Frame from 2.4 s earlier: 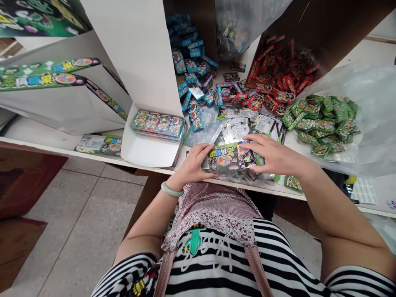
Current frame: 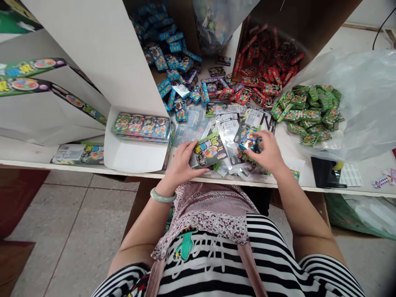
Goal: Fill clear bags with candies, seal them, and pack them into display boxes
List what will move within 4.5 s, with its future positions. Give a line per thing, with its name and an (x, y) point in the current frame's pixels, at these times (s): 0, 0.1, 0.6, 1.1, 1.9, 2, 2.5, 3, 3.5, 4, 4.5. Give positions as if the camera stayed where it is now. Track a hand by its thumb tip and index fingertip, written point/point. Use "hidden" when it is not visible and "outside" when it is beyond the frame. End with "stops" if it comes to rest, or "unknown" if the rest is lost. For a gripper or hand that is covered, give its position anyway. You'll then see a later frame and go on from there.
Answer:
clear candy bag with printed card: (210, 151) (212, 154) (219, 160) (220, 154) (232, 175) (234, 175) (237, 179) (232, 178) stops
blue candy pack: (249, 139) (251, 143) (242, 157) hidden hidden hidden hidden hidden hidden hidden hidden
left hand: (209, 169)/(200, 139) (210, 171)/(202, 140) (214, 178)/(212, 146) (222, 170)/(212, 143) (231, 171)/(221, 144) (232, 171)/(225, 147) (231, 158)/(229, 155) (233, 157)/(228, 158) (231, 167)/(231, 164) (230, 165)/(231, 165) (226, 162)/(226, 161)
right hand: (246, 152)/(250, 135) (249, 155)/(249, 135) (246, 166)/(233, 151) (229, 167)/(229, 149) (247, 159)/(252, 152) (247, 159)/(253, 151) (247, 160)/(248, 156) (239, 159)/(242, 159) (242, 168)/(240, 168) (249, 169)/(243, 163) (276, 152)/(276, 153)

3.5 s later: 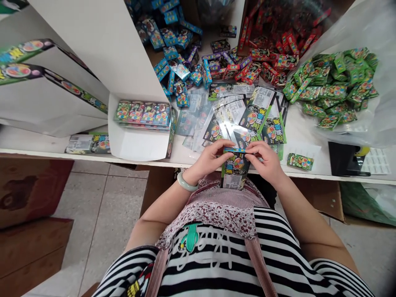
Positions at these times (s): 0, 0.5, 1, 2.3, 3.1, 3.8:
clear candy bag with printed card: (235, 168) (241, 170) (239, 169) (235, 169) (135, 114) (136, 116)
stack of clear bags with printed cards: (244, 118) (244, 118) (244, 118) (244, 118) (244, 118) (238, 131)
left hand: (235, 154)/(235, 151) (234, 152)/(235, 152) (230, 149)/(230, 148) (238, 149)/(231, 146) (133, 119)/(139, 107) (216, 134)/(215, 121)
right hand: (247, 156)/(245, 155) (254, 156)/(248, 150) (286, 138)/(286, 139) (237, 143)/(241, 146) (235, 145)/(238, 145) (254, 117)/(256, 112)

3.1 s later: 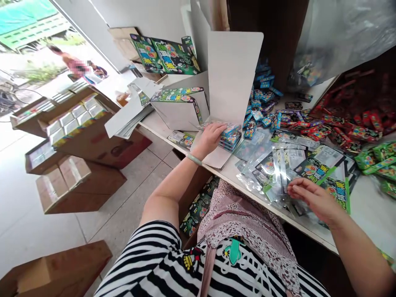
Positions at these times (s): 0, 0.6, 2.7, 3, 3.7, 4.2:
clear candy bag with printed card: hidden hidden hidden (292, 177) (292, 208) (287, 212)
stack of clear bags with printed cards: (297, 172) (291, 174) (293, 171) (303, 166) stops
left hand: (221, 135)/(228, 129) (271, 167)/(273, 157) (284, 162)/(290, 150) (292, 168)/(294, 162) (293, 194)/(292, 171) (292, 182)/(292, 189)
right hand: (293, 185)/(291, 186) (315, 168)/(318, 165) unknown

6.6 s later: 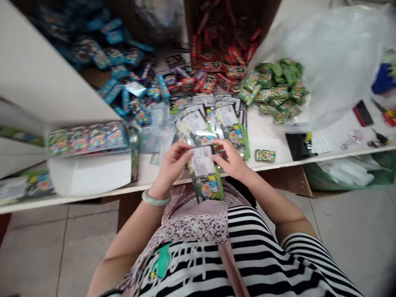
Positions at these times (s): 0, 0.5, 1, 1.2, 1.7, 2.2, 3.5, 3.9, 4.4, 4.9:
clear candy bag with printed card: (206, 173) (199, 158) (201, 171) stops
white sticker sheet: (265, 148) (265, 148) (272, 143) (273, 140) (280, 136) (283, 130) (255, 158) (256, 161) (252, 161) (251, 163)
left hand: (195, 151)/(190, 149) (185, 140)/(182, 138) (198, 133)/(196, 131) (245, 134)/(244, 130) (264, 130)/(267, 128) (271, 127)/(274, 114) (248, 144)/(239, 142) (245, 145)/(238, 144) (250, 147)/(241, 146) (251, 147)/(242, 148)
right hand: (213, 155)/(211, 145) (272, 147)/(277, 142) (288, 142)/(292, 139) (291, 141)/(296, 137) (290, 140)/(292, 139) (289, 135)/(291, 129) (269, 149)/(270, 147) (271, 149)/(271, 151) (263, 150)/(266, 152) (258, 153)/(260, 150)

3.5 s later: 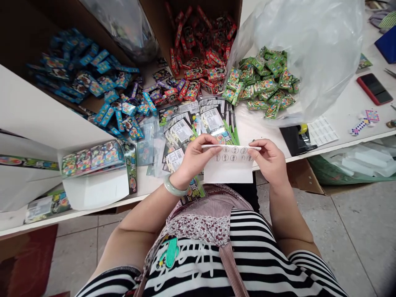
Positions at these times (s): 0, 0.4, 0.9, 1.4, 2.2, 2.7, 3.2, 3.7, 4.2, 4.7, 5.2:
white sticker sheet: (230, 163) (230, 166) (227, 166) (227, 168) (225, 173) (231, 159) (235, 147) (261, 140) (253, 145) stops
green candy pack: (260, 151) (260, 151) (260, 151) (260, 151) (260, 151) (265, 144) (271, 136) (259, 145) (258, 149) stops
left hand: (223, 149)/(216, 147) (221, 150)/(215, 149) (223, 151)/(217, 151) (225, 152)/(219, 153) (221, 149)/(212, 157) (221, 148)/(213, 150) (225, 139)/(216, 140) (248, 133)/(251, 127) (228, 131)/(230, 120) (167, 163)/(160, 153) (176, 166)/(172, 158)
right hand: (249, 150)/(250, 148) (249, 151)/(250, 152) (241, 153)/(245, 154) (236, 156)/(239, 153) (235, 157)/(243, 160) (248, 147)/(249, 140) (265, 144)/(272, 127) (261, 153)/(258, 147) (263, 145)/(259, 140) (275, 136)/(275, 134) (278, 143)/(277, 143)

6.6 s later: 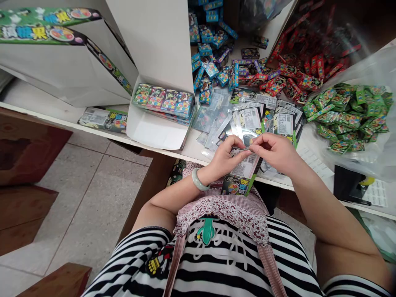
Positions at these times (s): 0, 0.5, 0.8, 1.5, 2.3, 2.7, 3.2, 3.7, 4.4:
clear candy bag with printed card: (240, 173) (251, 159) (255, 131) (246, 140) (252, 143) (256, 137) (257, 141) (260, 152) (259, 146)
green candy pack: hidden hidden (342, 147) (302, 132) (280, 140) (289, 142) (284, 148) (279, 155) (282, 148)
left hand: (252, 152)/(243, 149) (227, 129)/(227, 125) (222, 124)/(217, 115) (225, 143)/(216, 126) (235, 153)/(249, 131) (235, 151)/(244, 120) (234, 157)/(246, 126) (240, 166)/(256, 136) (241, 163)/(251, 128)
right hand: (250, 145)/(256, 149) (295, 131)/(293, 126) (343, 139)/(355, 136) (304, 139)/(304, 131) (290, 145)/(281, 133) (283, 147)/(287, 138) (282, 163)/(279, 134) (277, 167)/(268, 142) (275, 161)/(278, 134)

